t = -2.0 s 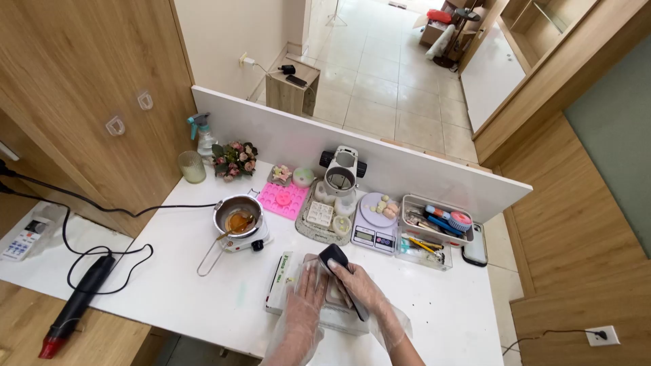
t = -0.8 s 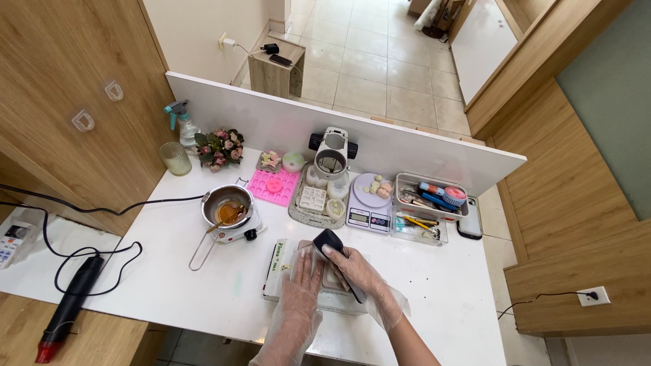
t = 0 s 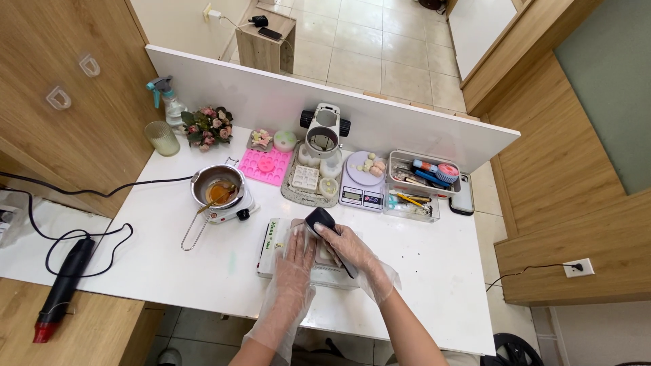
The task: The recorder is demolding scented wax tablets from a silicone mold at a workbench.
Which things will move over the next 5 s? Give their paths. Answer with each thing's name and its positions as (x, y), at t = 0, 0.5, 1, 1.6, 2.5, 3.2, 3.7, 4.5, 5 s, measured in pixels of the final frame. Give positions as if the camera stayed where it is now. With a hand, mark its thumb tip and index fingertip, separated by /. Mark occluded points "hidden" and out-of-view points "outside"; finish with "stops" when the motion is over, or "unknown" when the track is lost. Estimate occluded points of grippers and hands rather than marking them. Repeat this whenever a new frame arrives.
black handheld mini fan: (325, 230) (327, 227) (324, 229) (324, 226) (357, 228) (367, 220) (368, 221) (368, 227) (367, 227)
left hand: (309, 280)/(312, 239) (323, 282)/(284, 241) (323, 264)/(286, 232) (316, 269)/(289, 229) (330, 280)/(318, 249) (326, 279)/(320, 249) (327, 277)/(301, 241) (320, 270)/(290, 239) (319, 271)/(290, 241)
right hand: (317, 227)/(326, 244) (319, 225)/(329, 242) (314, 229)/(328, 246) (316, 224)/(330, 245) (356, 217)/(358, 244) (350, 228)/(359, 227) (351, 232)/(361, 230) (354, 240)/(362, 237) (354, 239)/(360, 236)

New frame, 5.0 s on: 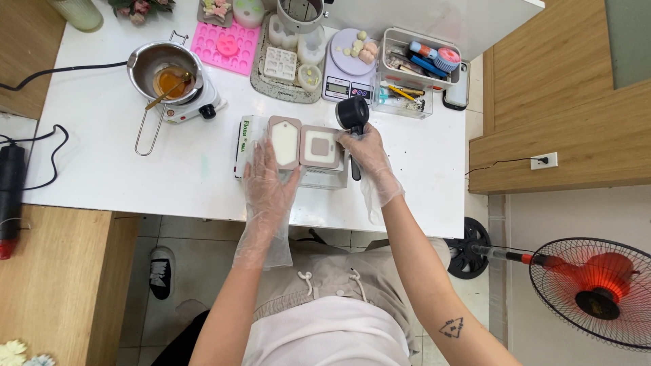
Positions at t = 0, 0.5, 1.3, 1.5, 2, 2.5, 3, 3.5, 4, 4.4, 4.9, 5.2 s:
black handheld mini fan: (354, 121) (352, 119) (322, 105) (314, 112) (299, 125) stops
left hand: (301, 171)/(266, 138) (303, 173)/(262, 137) (301, 177)/(259, 137) (298, 175)/(261, 135) (296, 183)/(282, 149) (291, 187)/(281, 147) stops
right hand: (339, 136)/(346, 132) (337, 133)/(345, 128) (311, 118)/(321, 109) (299, 127)/(308, 130) (288, 143)/(295, 140) stops

